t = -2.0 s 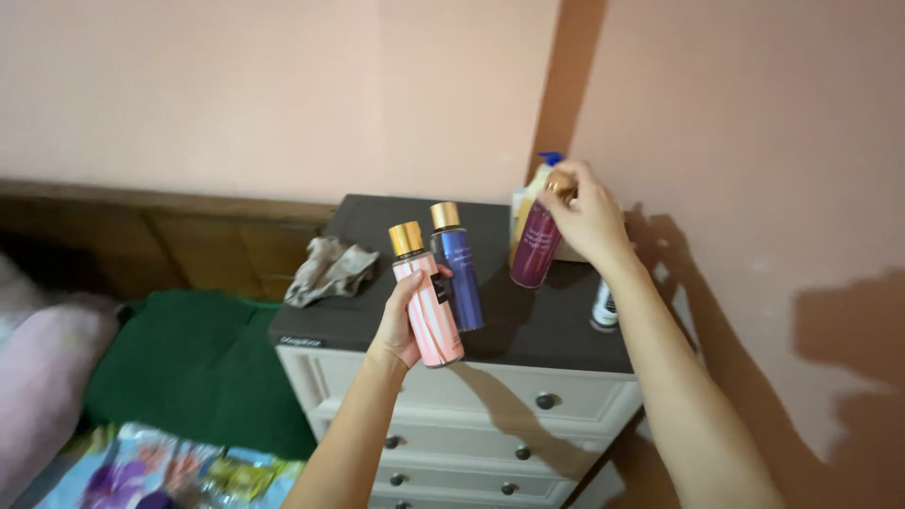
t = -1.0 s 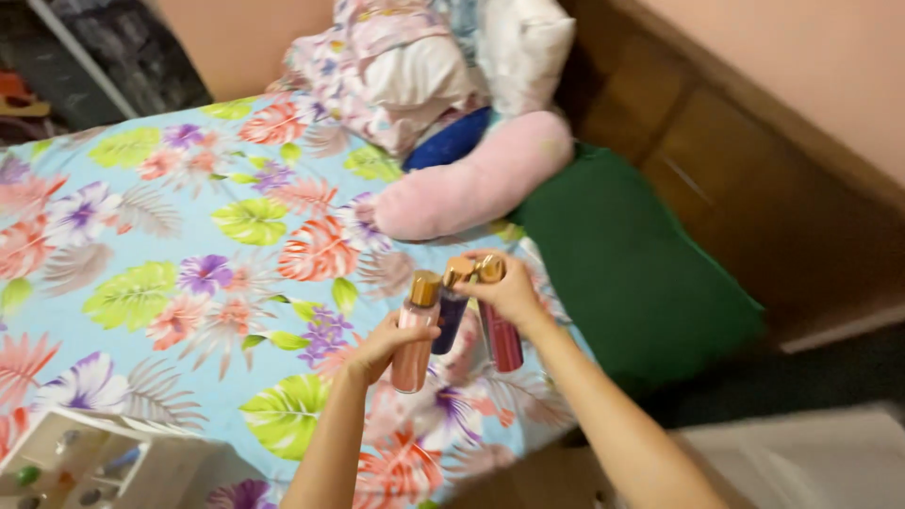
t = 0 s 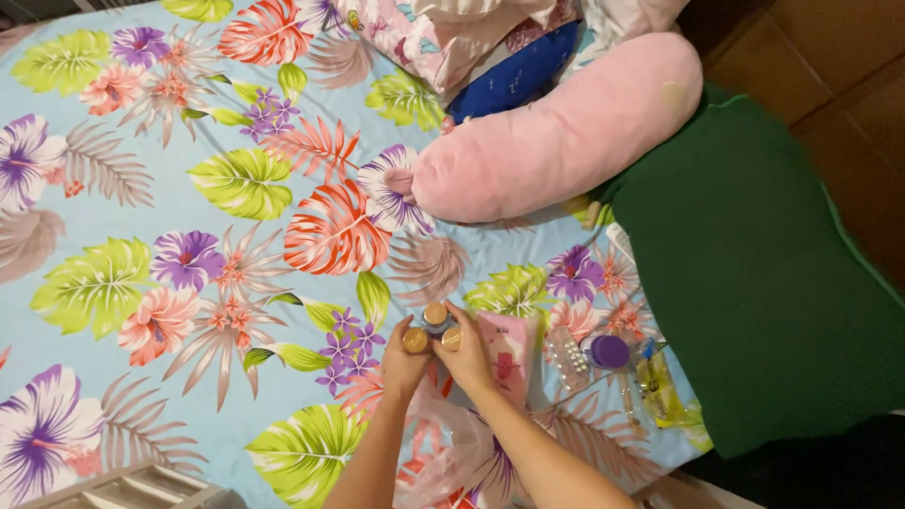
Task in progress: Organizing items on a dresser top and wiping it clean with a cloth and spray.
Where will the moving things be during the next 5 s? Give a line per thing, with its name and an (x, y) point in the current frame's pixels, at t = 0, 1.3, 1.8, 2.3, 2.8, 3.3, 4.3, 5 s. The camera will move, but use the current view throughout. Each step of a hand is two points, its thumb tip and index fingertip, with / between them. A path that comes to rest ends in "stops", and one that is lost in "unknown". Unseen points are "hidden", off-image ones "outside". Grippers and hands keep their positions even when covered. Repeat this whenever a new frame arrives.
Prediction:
blue body mist bottle: (436, 320) (444, 301) stops
left hand: (433, 347)/(410, 317) (442, 349)/(394, 335) outside unknown
right hand: (433, 343)/(449, 302) (490, 351)/(511, 301) outside unknown

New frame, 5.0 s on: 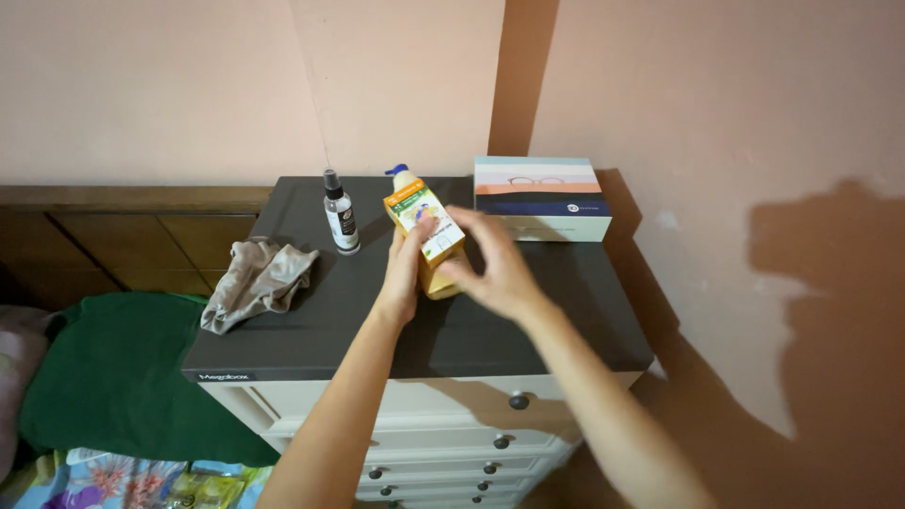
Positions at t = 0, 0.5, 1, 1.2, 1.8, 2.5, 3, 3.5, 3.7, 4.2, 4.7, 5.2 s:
yellow Nivea lotion pump bottle: (427, 243) (434, 236) (442, 239) (433, 239) (18, 486) outside outside outside outside outside outside outside
small yellow and white carton: (424, 223) (435, 221) (444, 228) (435, 239) outside hidden outside outside outside outside outside outside
striped eyeglasses box: (540, 198) (535, 197) (528, 193) (528, 191) (202, 364) outside outside outside outside outside stops
left hand: (424, 222)/(427, 211) (437, 220)/(438, 211) (446, 227)/(447, 218) (436, 242)/(439, 226) outside unknown
right hand: (441, 269)/(451, 214) (574, 199)/(596, 203) (574, 191)/(575, 199) (583, 197)/(573, 195) (316, 339)/(311, 328) outside outside outside outside outside outside outside

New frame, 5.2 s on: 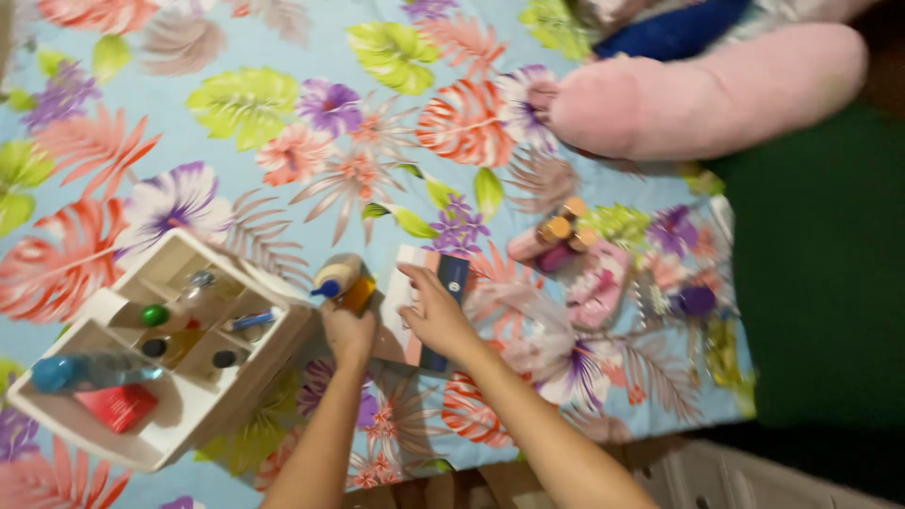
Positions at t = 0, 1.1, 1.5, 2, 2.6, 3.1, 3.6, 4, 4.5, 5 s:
yellow Nivea lotion pump bottle: (339, 280) (353, 259) (373, 249) (373, 249) (373, 249) (373, 249) hidden hidden hidden hidden
small yellow and white carton: (359, 293) (368, 316) (368, 316) (368, 316) (368, 316) hidden hidden hidden hidden hidden
striped eyeglasses box: (423, 308) (423, 308) (430, 318) (424, 317) (444, 328) (444, 328) hidden hidden hidden hidden
left hand: (368, 309)/(337, 295) (409, 288)/(385, 250) (374, 354)/(347, 364) (389, 349)/(385, 349) (418, 346)/(369, 336) outside unknown
right hand: (400, 309)/(400, 266) (533, 323)/(539, 304) (458, 310)/(459, 286) (440, 279)/(451, 254) (530, 329)/(537, 295) outside outside outside outside outside

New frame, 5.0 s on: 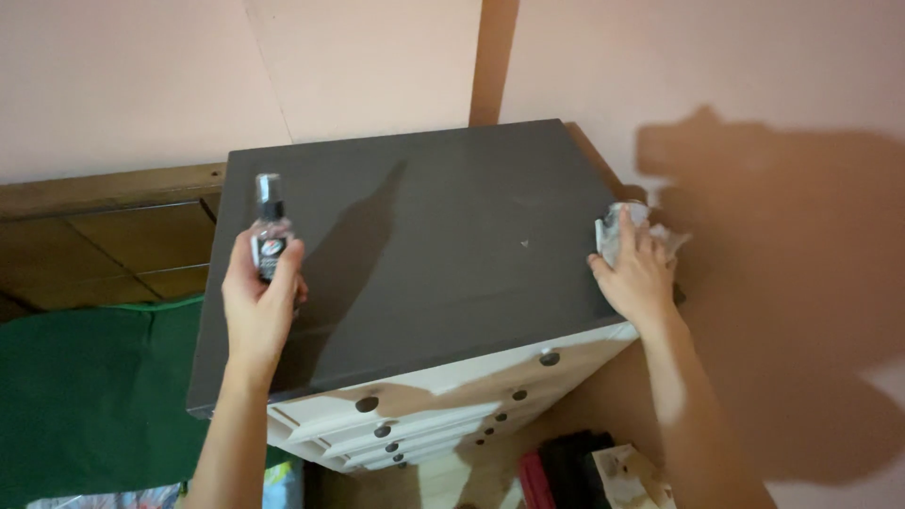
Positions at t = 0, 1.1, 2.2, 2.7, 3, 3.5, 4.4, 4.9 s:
small clear spray bottle: (273, 247) (243, 243) (245, 228) (271, 215) (279, 189) (178, 225) (104, 302) (143, 323)
crumpled grey cloth: (632, 236) (361, 272) (494, 188) (550, 129) (532, 123) (255, 160) (251, 332) (620, 237)
small clear spray cap: (267, 188) (223, 191) (232, 181) (275, 165) (277, 136) (155, 161) (47, 248) (96, 274)
left hand: (297, 246)/(287, 234) (272, 243)/(246, 225) (265, 225)/(239, 199) (289, 216)/(264, 194) (297, 188)/(267, 169) (195, 220)/(186, 201) (123, 287)/(106, 265) (168, 314)/(127, 295)
right hand: (592, 259)/(624, 214) (378, 307)/(331, 282) (474, 209)/(467, 180) (518, 139)/(525, 112) (501, 135)/(508, 109) (236, 190)/(219, 157) (283, 381)/(272, 379) (598, 266)/(592, 232)

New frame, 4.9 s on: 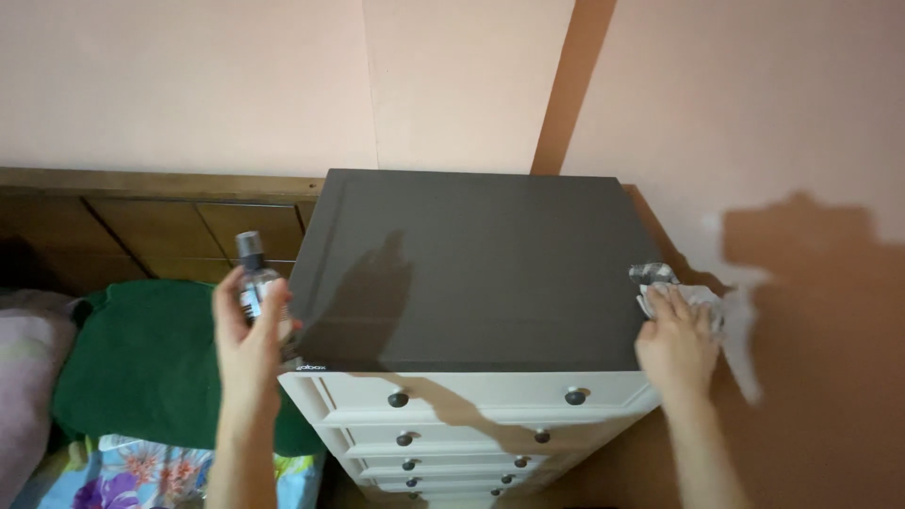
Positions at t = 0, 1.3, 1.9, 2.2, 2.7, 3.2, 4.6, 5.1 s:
small clear spray bottle: (260, 291) (332, 250) (322, 246) (317, 248) (304, 246) (280, 252) (475, 379) (431, 417)
crumpled grey cloth: (679, 300) (638, 250) (510, 176) (348, 178) (568, 211) (461, 251) (679, 339) (679, 339)
small clear spray cap: (249, 243) (332, 211) (317, 211) (310, 212) (293, 212) (283, 209) (489, 322) (550, 264)
left hand: (277, 288)/(250, 269) (344, 238)/(331, 230) (335, 238)/(328, 230) (328, 239)/(317, 230) (317, 239)/(306, 229) (296, 244)/(285, 229) (503, 379)/(465, 357) (429, 362)/(460, 371)
right hand: (652, 324)/(649, 290) (599, 266)/(615, 242) (484, 190)/(496, 172) (335, 209)/(331, 188) (545, 238)/(544, 219) (432, 285)/(439, 254) (463, 312)/(478, 325) (548, 262)/(543, 266)

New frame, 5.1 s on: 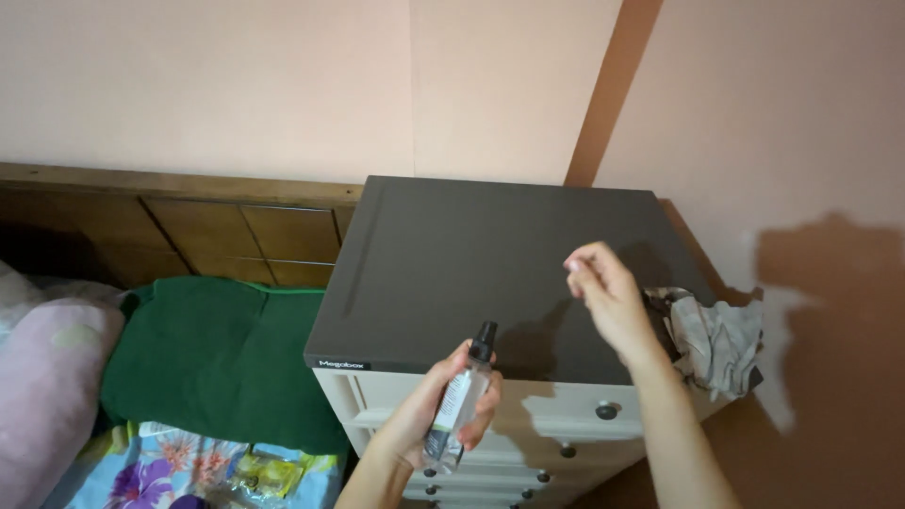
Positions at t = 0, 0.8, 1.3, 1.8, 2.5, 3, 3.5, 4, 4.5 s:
small clear spray bottle: (460, 403) (335, 334) (304, 313) (438, 277) (516, 303) (305, 357) (262, 288) (468, 301) (289, 344)
left hand: (460, 351)/(489, 362) (357, 321)/(343, 270) (320, 285)/(290, 251) (455, 259)/(440, 229) (545, 292)/(532, 253) (334, 332)/(309, 293) (283, 261)/(244, 238) (495, 282)/(478, 247) (328, 313)/(310, 285)
right hand: (575, 265)/(570, 269) (561, 284)/(548, 290) (558, 284)/(544, 290) (580, 285)/(567, 290) (574, 303)/(569, 311) (589, 288)/(571, 301) (565, 294)/(567, 289) (596, 295)/(598, 293) (584, 292)/(587, 289)

